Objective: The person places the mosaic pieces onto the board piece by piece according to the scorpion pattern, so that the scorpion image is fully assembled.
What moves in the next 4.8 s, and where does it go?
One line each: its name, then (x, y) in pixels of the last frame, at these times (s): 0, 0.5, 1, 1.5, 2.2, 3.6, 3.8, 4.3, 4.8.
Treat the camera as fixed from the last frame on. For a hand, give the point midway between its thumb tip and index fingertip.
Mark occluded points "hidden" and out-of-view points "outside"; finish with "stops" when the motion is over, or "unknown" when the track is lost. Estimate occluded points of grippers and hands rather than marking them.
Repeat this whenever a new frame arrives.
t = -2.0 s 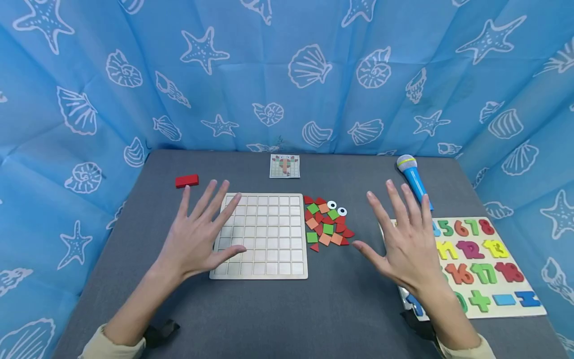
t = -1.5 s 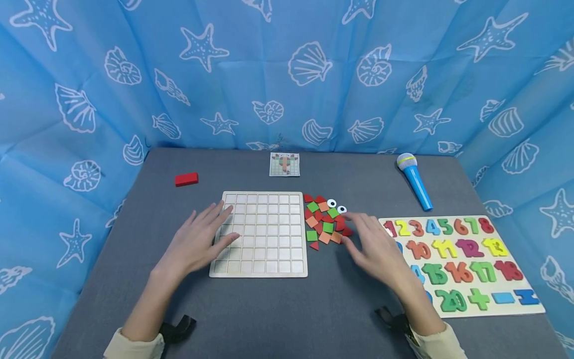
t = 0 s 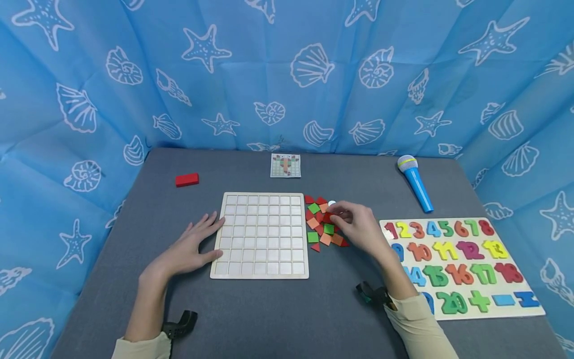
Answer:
red quarter-circle mosaic piece: (327, 215) (299, 210) stops
green square mosaic piece: hidden hidden hidden hidden (334, 212) (314, 207) (301, 207) (285, 208) (285, 210)
right hand: (334, 215) (307, 208) (303, 207) (322, 199) (340, 213) (320, 208) (308, 208) (291, 211) (291, 211)

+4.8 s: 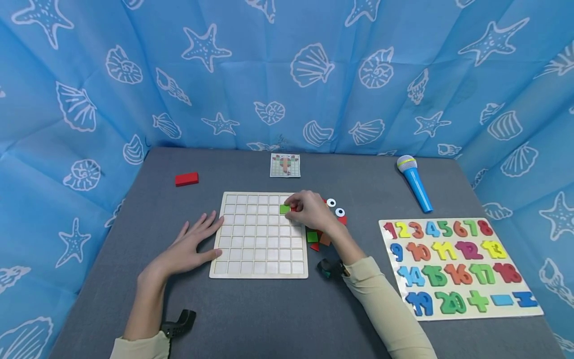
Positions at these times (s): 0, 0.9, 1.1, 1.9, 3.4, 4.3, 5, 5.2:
red quarter-circle mosaic piece: hidden (308, 197) (309, 197) (289, 198) stops
right hand: (291, 211) (311, 199) (311, 199) (296, 197) (288, 200) (321, 199) (336, 202) (338, 200)

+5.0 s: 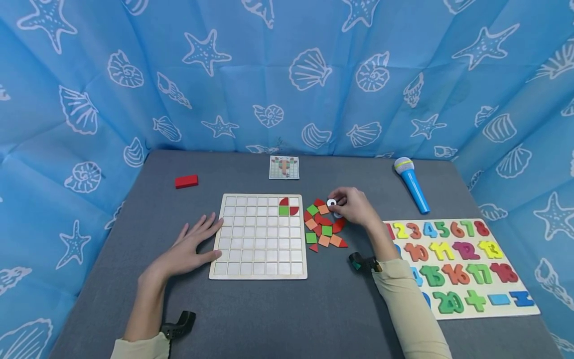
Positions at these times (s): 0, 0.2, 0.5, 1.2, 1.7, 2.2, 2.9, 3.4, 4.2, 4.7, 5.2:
round white eye piece: (331, 203) (332, 202) (329, 198) (299, 200) (279, 200) (274, 200) stops
red quarter-circle mosaic piece: (326, 220) (326, 220) (326, 220) hidden hidden hidden hidden hidden (327, 219) (323, 210) (297, 208)
right hand: (335, 203) (337, 201) (333, 197) (303, 201) (283, 201) (278, 202) (282, 202) (311, 209) (332, 222) (326, 217) (300, 210)

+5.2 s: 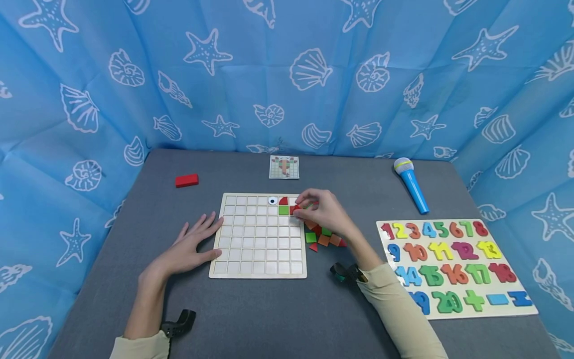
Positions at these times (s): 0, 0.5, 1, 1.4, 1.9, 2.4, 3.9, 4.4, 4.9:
red quarter-circle mosaic piece: (297, 207) (276, 206) (271, 209) stops
orange square mosaic piece: (323, 209) (323, 209) (323, 209) (323, 209) (323, 208) (323, 208) (310, 204) (273, 210) (262, 209)
right hand: (300, 209) (281, 206) (277, 209) (278, 209) (300, 209) (327, 209) (316, 206) (279, 211) (267, 210)

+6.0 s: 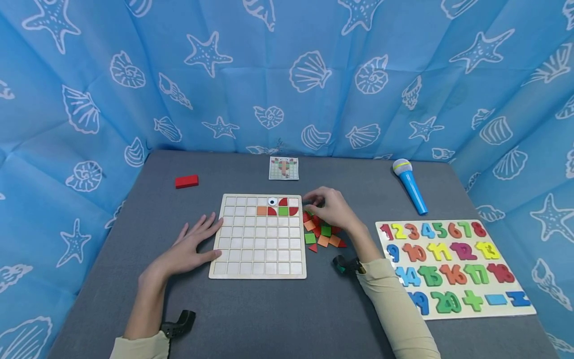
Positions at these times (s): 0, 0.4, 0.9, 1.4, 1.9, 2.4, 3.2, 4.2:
red quarter-circle mosaic piece: (316, 200) (315, 200) (316, 198) (286, 202) (260, 207) (250, 210) stops
right hand: (311, 204) (320, 201) (318, 200) (293, 207) (262, 211) (254, 213) (274, 206) (302, 206)

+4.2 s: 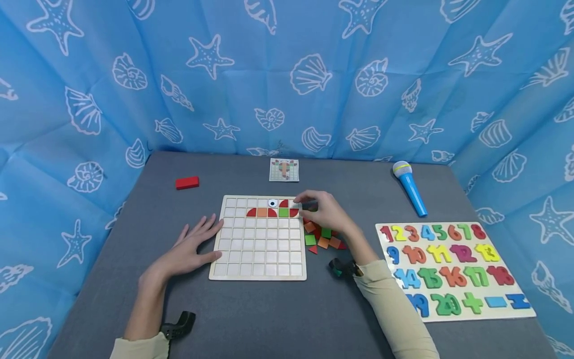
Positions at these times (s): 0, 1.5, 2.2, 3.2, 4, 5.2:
green square mosaic piece: hidden (314, 212) (286, 211) (240, 211) stops
right hand: (302, 208) (318, 214) (295, 211) (246, 212) (251, 213) (312, 221)

